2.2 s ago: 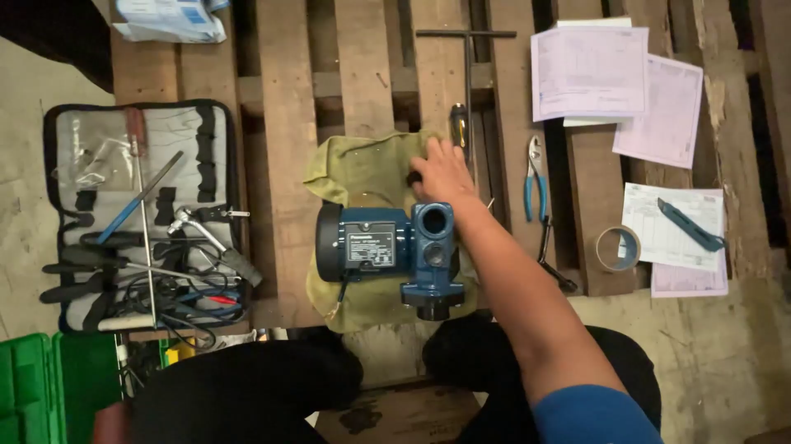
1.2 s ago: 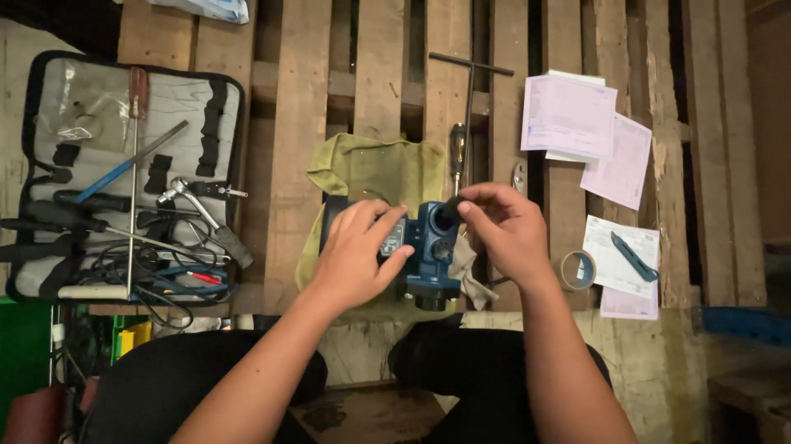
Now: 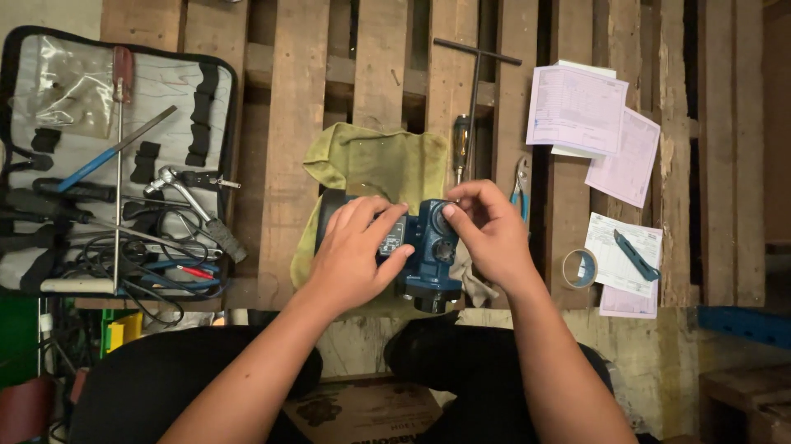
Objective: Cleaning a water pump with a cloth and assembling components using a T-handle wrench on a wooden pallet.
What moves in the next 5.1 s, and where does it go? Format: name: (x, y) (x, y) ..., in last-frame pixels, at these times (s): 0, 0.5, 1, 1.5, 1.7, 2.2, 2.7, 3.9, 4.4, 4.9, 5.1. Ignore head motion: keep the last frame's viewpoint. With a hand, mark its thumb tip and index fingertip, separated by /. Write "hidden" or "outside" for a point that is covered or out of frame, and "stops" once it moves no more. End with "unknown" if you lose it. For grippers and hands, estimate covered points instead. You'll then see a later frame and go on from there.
beige cleaning rag: (472, 274) (472, 274) (472, 274) (472, 274) (472, 274) (472, 274) (472, 274) (433, 385) (402, 381) (385, 313) (404, 247)
left hand: (408, 249)/(405, 207) (408, 247)/(404, 206) (408, 257)/(406, 206) (400, 267)/(389, 187) (401, 268)/(390, 190) (394, 270)/(376, 180) (371, 269)/(358, 200) (420, 389)/(421, 372) (359, 321)/(375, 338) (362, 211)/(370, 221) (424, 162)/(424, 172)
right hand: (447, 210)/(445, 198) (441, 210)/(436, 193) (434, 204)/(428, 185) (445, 199)/(432, 187) (445, 201)/(432, 188) (448, 195)/(430, 188) (469, 210)/(456, 197) (476, 344)/(478, 353) (404, 382)/(420, 313) (396, 346)/(385, 337) (380, 308)/(370, 305)

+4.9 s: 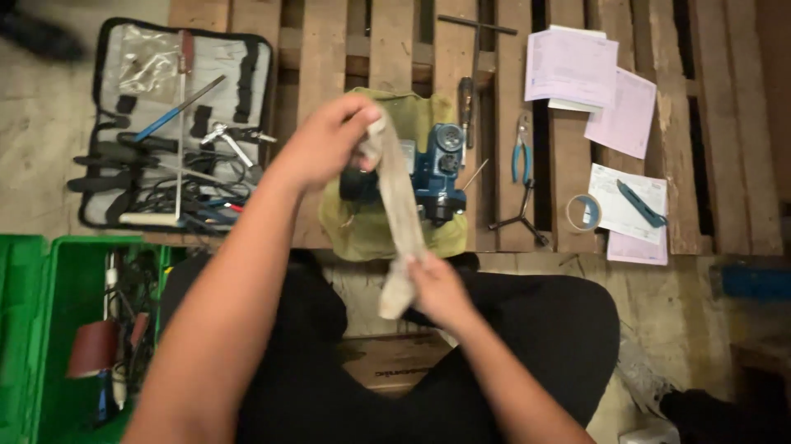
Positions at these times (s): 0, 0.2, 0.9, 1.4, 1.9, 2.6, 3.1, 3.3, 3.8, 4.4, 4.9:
beige cleaning rag: (398, 210) (413, 169) (415, 183) (413, 184) (409, 185) (401, 195) (409, 212) (423, 167) (415, 211) (422, 188) (420, 179)
left hand: (376, 111)/(383, 124) (427, 88)/(428, 101) (373, 95)/(372, 107) (367, 106)/(364, 113) (339, 127)/(340, 129) (342, 137)/(341, 141) (405, 114)/(399, 117) (414, 98)/(416, 104) (428, 113)/(433, 116) (411, 92)/(416, 93) (404, 74)/(405, 84)
right hand: (410, 262)/(401, 259) (396, 234)/(388, 241) (388, 256)/(393, 277) (374, 259)/(379, 280) (366, 271)/(372, 282) (358, 258)/(365, 272) (407, 301)/(410, 305) (407, 281)/(405, 286) (398, 281)/(402, 295) (399, 275)/(402, 281) (385, 249)/(396, 272)

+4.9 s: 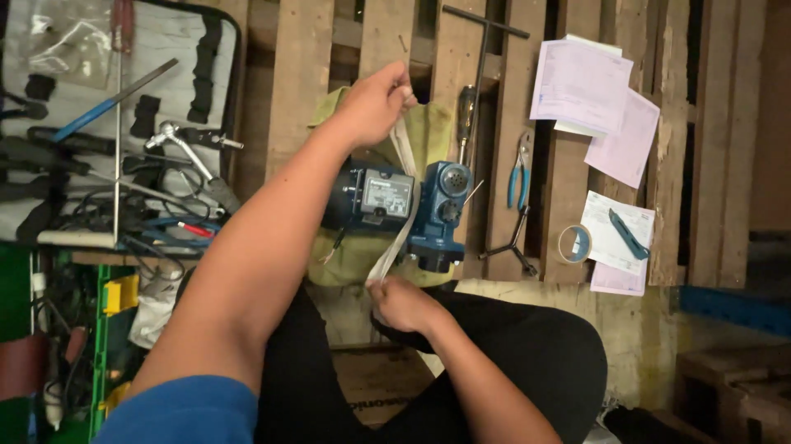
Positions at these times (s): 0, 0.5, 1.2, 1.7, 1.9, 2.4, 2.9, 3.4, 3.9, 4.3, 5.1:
beige cleaning rag: (412, 207) (393, 234) (399, 228) (391, 233) (397, 229) (350, 278) (396, 278) (371, 232) (379, 234) (385, 236) (365, 269)
left hand: (403, 86)/(403, 98) (415, 107)/(412, 118) (403, 106)/(406, 112) (414, 124)/(416, 128) (407, 119)/(411, 122) (319, 175)/(315, 172) (313, 257)/(310, 224) (339, 233)/(354, 169) (345, 235)/(354, 161) (347, 236)/(351, 162) (355, 226)/(361, 151)
right hand: (366, 282)/(377, 306) (371, 320)/(368, 326) (381, 316)/(382, 323) (375, 333)/(376, 335) (384, 324)/(389, 323) (389, 360)/(396, 356) (380, 289)/(388, 275) (369, 239)/(373, 235) (373, 238)/(382, 230) (387, 237)/(380, 247) (378, 253)/(372, 276)

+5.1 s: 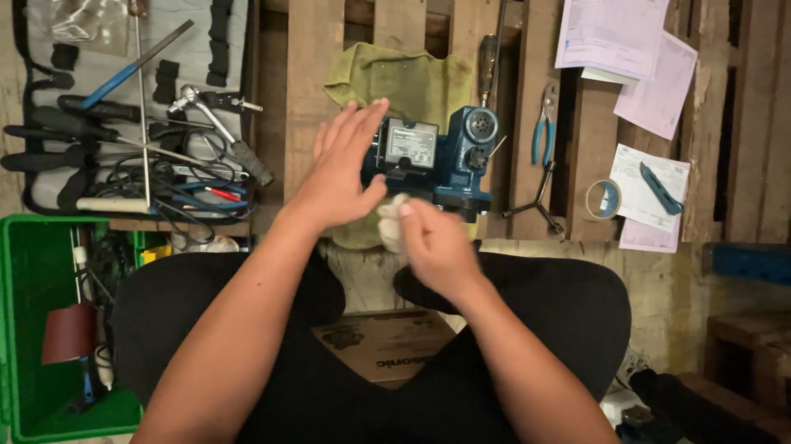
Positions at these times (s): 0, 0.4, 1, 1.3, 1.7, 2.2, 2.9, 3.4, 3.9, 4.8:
blue water pump: (428, 155) (425, 158) (423, 156) (421, 156) (421, 151) (429, 150) (401, 153) (398, 144) stops
beige cleaning rag: (394, 223) (524, 163) (505, 180) (518, 196) (510, 210) (495, 195) (455, 166) (449, 129) (444, 122) (431, 134)
left hand: (382, 183)/(386, 102) (404, 174)/(405, 114) (402, 172)/(403, 112) (402, 173)/(406, 112) (435, 213)/(459, 179) (408, 167)/(409, 107) (399, 127)/(379, 84) (386, 127)/(359, 75) (379, 113)/(363, 91) (376, 122)/(364, 100)
right hand: (407, 206)/(401, 231) (511, 171)/(539, 155) (479, 190)/(475, 181) (504, 195)/(502, 173) (467, 235)/(476, 188) (440, 218)/(475, 177) (444, 130)/(466, 140) (447, 76)/(455, 101) (456, 62)/(456, 85) (417, 179)/(407, 168)

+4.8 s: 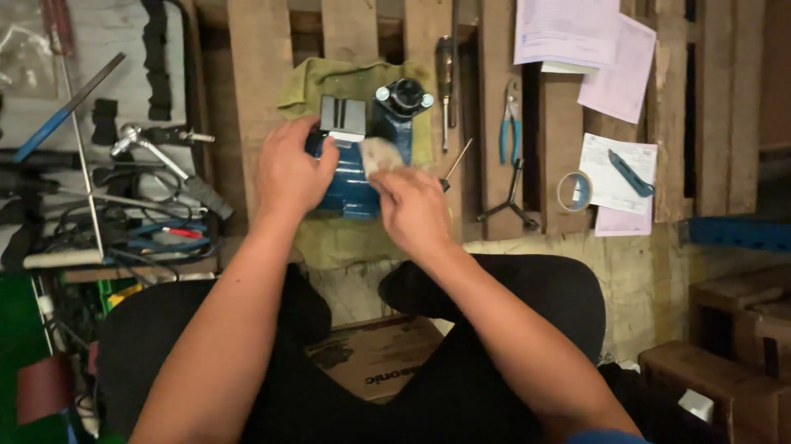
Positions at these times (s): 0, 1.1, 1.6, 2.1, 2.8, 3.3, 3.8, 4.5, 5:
blue water pump: (363, 160) (363, 164) (358, 165) (372, 177) (367, 185) (372, 129) (371, 127) (373, 115) (375, 126)
beige cleaning rag: (382, 158) (443, 157) stops
black T-handle wrench: (455, 22) (455, 22) (455, 22) (455, 22) (455, 22) (455, 22) (457, 12) (459, 2) (556, 52)
left hand: (331, 142)/(316, 121) (326, 142)/(314, 121) (327, 142)/(289, 130) (344, 154)/(319, 151) (322, 122)/(342, 121) (340, 147)/(277, 92) (373, 164)/(289, 91) (373, 162)/(295, 87) (309, 145)/(297, 95)
right hand: (379, 197)/(367, 188) (450, 114)/(453, 84) (403, 130)/(403, 90) (362, 142)/(382, 87) (322, 132)/(372, 99) (275, 65)/(326, 56) unknown

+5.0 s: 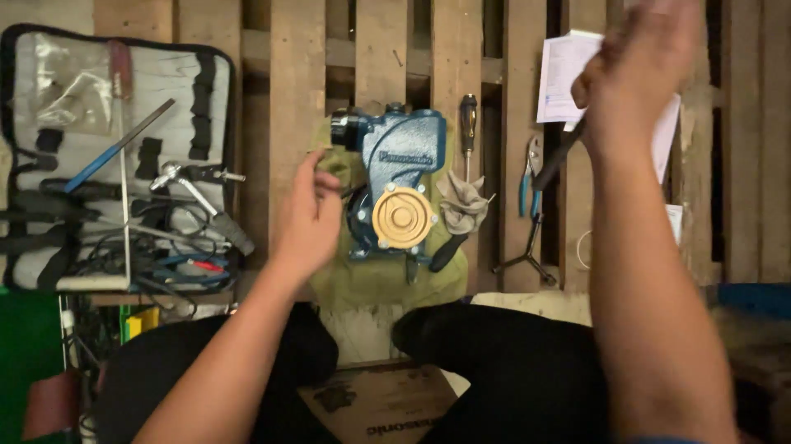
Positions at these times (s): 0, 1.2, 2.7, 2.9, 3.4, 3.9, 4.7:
blue water pump: (398, 183) (377, 190) (396, 183) (393, 182) (398, 182) stops
black T-handle wrench: (578, 130) (414, 173) (371, 266) (363, 265) (391, 240) (606, 168) (535, 172)
left hand: (333, 197)/(326, 150) (361, 219)/(374, 200) (413, 259)/(367, 189) (410, 259)/(370, 202) (413, 259)/(363, 187) (418, 255)/(363, 176) (417, 254)/(364, 181)
right hand: (652, 2)/(631, 11) (359, 183)/(373, 191) (365, 241)/(446, 294) (358, 222)/(426, 281) (398, 174)/(437, 239) (786, 75)/outside (765, 204)/(613, 168)

